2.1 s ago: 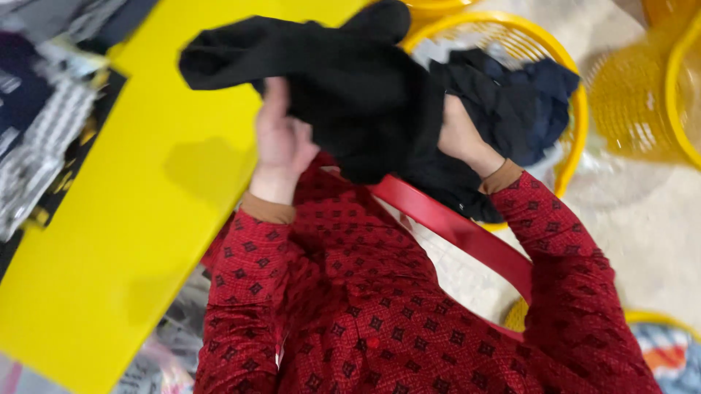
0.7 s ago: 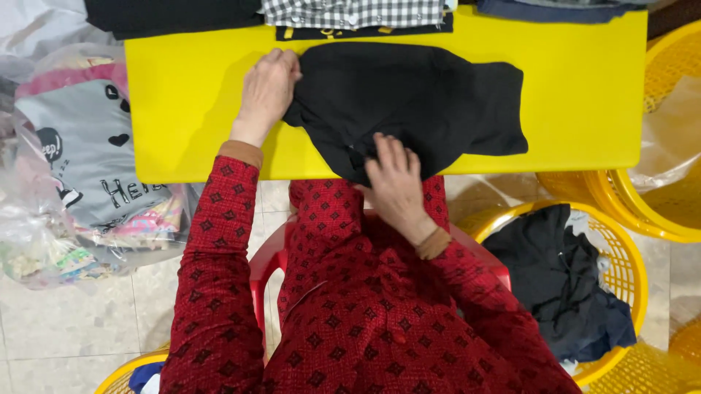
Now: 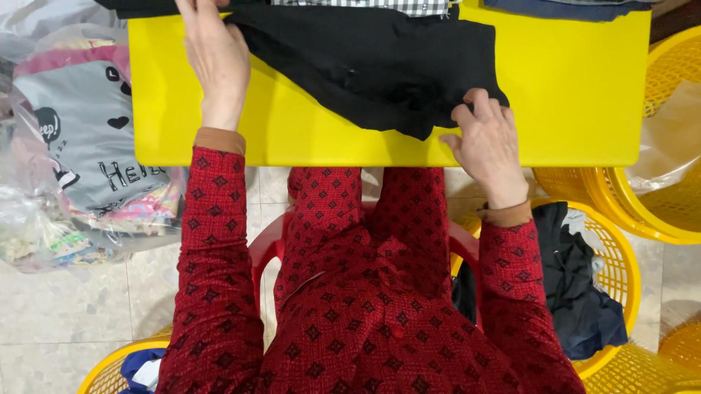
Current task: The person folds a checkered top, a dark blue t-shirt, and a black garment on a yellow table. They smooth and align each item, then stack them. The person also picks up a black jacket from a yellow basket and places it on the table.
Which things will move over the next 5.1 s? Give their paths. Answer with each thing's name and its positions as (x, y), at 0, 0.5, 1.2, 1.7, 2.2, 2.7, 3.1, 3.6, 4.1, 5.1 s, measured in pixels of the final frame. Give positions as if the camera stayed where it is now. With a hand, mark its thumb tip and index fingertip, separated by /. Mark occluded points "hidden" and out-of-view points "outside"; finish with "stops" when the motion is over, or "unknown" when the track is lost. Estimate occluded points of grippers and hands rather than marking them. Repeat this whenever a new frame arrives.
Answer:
black shorts: (378, 68) (361, 69) (341, 70) (349, 80) (346, 82) (345, 75) (362, 47) (347, 140) (345, 136) (341, 131)
left hand: (230, 27)/outside (366, 112)/(359, 104) (214, 51)/(216, 39) (246, 85)/(245, 56) (252, 76)/(251, 56) (260, 78)/(261, 55) outside (257, 210)/(258, 198) (262, 137)/(253, 145) (265, 99)/(242, 92)
right hand: (445, 136)/(453, 120) (472, 109)/(481, 91) (429, 112)/(431, 106) (444, 123)/(446, 117) (420, 125)/(442, 91) (471, 110)/(474, 97) (538, 51)/(555, 40) (448, 234)/(435, 225) (441, 87)/(444, 100) (409, 104)/(408, 100)

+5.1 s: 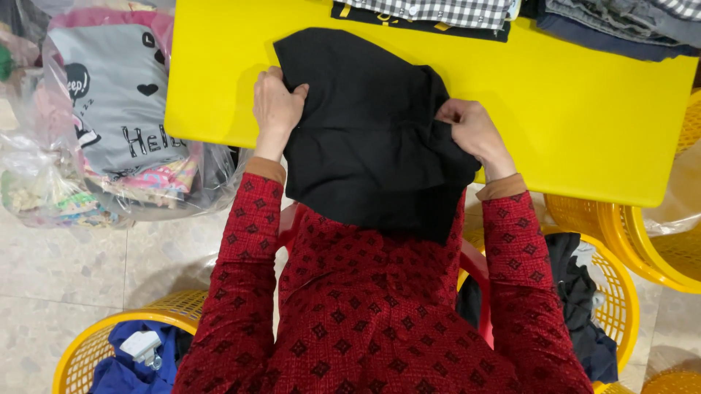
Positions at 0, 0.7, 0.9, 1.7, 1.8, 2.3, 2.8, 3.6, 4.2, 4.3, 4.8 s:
black shorts: (372, 134) (385, 117) (379, 123) (389, 109) (383, 116) (386, 128) (385, 127) (388, 125) (388, 128) (390, 128) (395, 127)
left hand: (303, 87)/(281, 76) (296, 62)/(289, 44) (301, 63)/(302, 54) (279, 27)/(282, 12) (277, 30)/(267, 15) (312, 122)/(292, 117) (312, 127)/(287, 105) (311, 135)/(292, 129) (312, 136)/(288, 116) (314, 136)/(296, 121) (298, 122)/(299, 99)
right hand: (444, 120)/(444, 116) (520, 130)/(535, 118) (496, 131)/(499, 121) (520, 38)/(551, 1) (516, 63)/(545, 26) (512, 89)/(516, 91) (488, 105)/(479, 118) (479, 107)/(484, 95) (473, 127)/(493, 102) (471, 133)/(495, 102) (513, 130)/(513, 118)

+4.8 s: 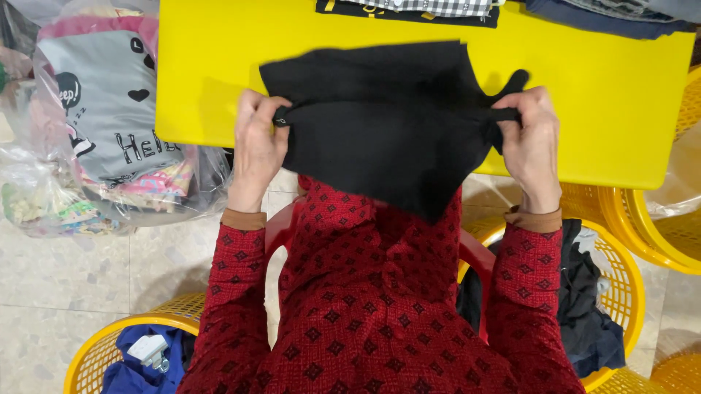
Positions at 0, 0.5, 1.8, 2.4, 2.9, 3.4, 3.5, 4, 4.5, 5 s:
black shorts: (383, 120) (428, 126) (405, 109) (411, 101) (403, 104) (393, 109) (399, 102) (399, 104) (392, 103) (387, 108)
left hand: (285, 119)/(284, 96) (294, 106)/(280, 90) (465, 79)/(492, 50) (407, 126)/(405, 87) (413, 140)/(394, 75) (334, 131)/(345, 114) (338, 140)/(341, 111) (369, 131)/(363, 91) (432, 119)/(438, 84) (462, 125)/(460, 71)
right hand: (505, 118)/(504, 106) (609, 92)/(643, 73) (470, 170)/(485, 168) (462, 88)/(465, 56) (422, 100)/(436, 62) (405, 121)/(416, 85) (380, 138)/(386, 101) (384, 143)/(384, 103) (464, 70)/(473, 49) (484, 51)/(498, 28)

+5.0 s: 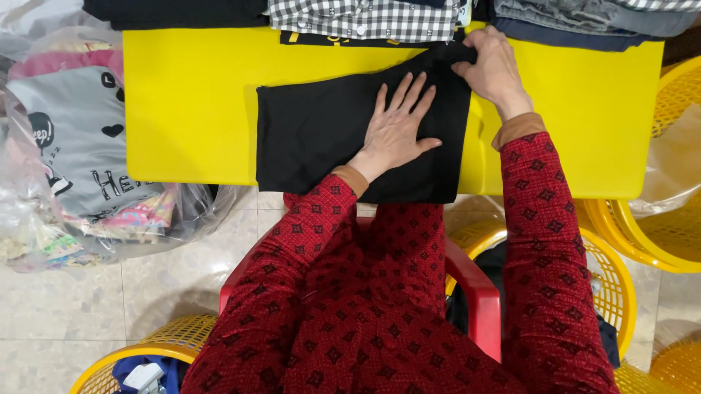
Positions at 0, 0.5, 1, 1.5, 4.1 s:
black shorts: (361, 129) (360, 134) (360, 131) (374, 134) outside
left hand: (436, 145)/(430, 91) (392, 102)/(399, 84) (387, 125)/(410, 103) (300, 115)/(266, 93) (635, 175)/(656, 161)
right hand: (455, 67)/(467, 43) (455, 131)/(442, 116) (425, 132)/(429, 103) (444, 121)/(487, 104) (667, 232)/(671, 227)

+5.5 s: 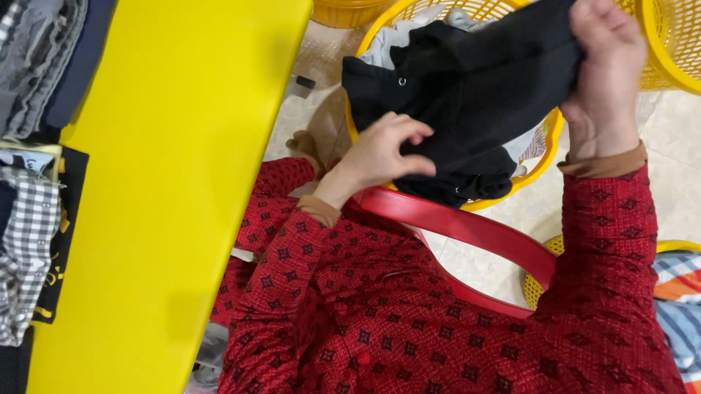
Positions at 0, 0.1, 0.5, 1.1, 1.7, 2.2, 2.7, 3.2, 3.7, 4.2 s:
black hooded jacket: (471, 104) (476, 94) (471, 82) (357, 68) outside (105, 333) (110, 297) (70, 334) (50, 372) (30, 390)
left hand: (422, 167)/(420, 127) (420, 169)/(419, 119) (368, 99)/(372, 69) (229, 159)/(192, 88) outside outside (97, 286)/(85, 297) (32, 332)/(57, 337) outside/(13, 367) (84, 378)/(67, 378)
right hand: (580, 19)/(571, 22) (611, 6)/(599, 13) (629, 10)/(621, 18) (442, 110)/(444, 65) (130, 205)/(136, 190) (70, 203)/outside (164, 145)/(151, 140) (133, 275)/(85, 259) (49, 271)/(48, 273) (75, 258)/(16, 268)

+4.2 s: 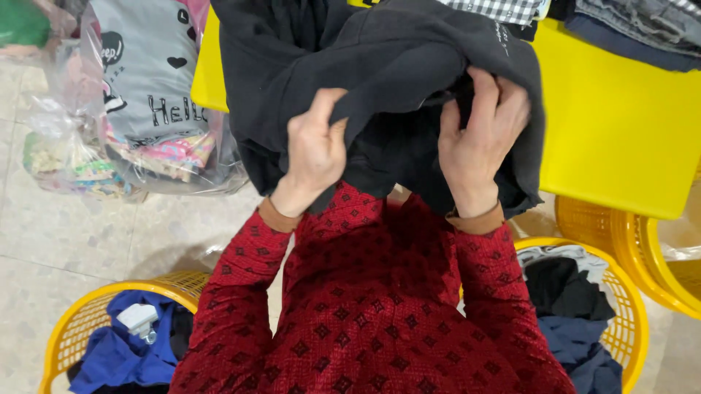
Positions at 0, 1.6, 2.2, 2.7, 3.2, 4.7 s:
black hooded jacket: (378, 93) (413, 75) (385, 133) (363, 118) (397, 126) (359, 125)
left hand: (342, 113)/(345, 98) (364, 75)/(356, 64) (421, 77)/(401, 61) (334, 41)/(345, 50) (413, 111)/(419, 56) (274, 7)/(282, 13)
right hand: (456, 100)/(473, 68) outside (531, 191)/(523, 177) (486, 192)/(485, 170) (587, 91)/(606, 104) (537, 126)/(551, 118)

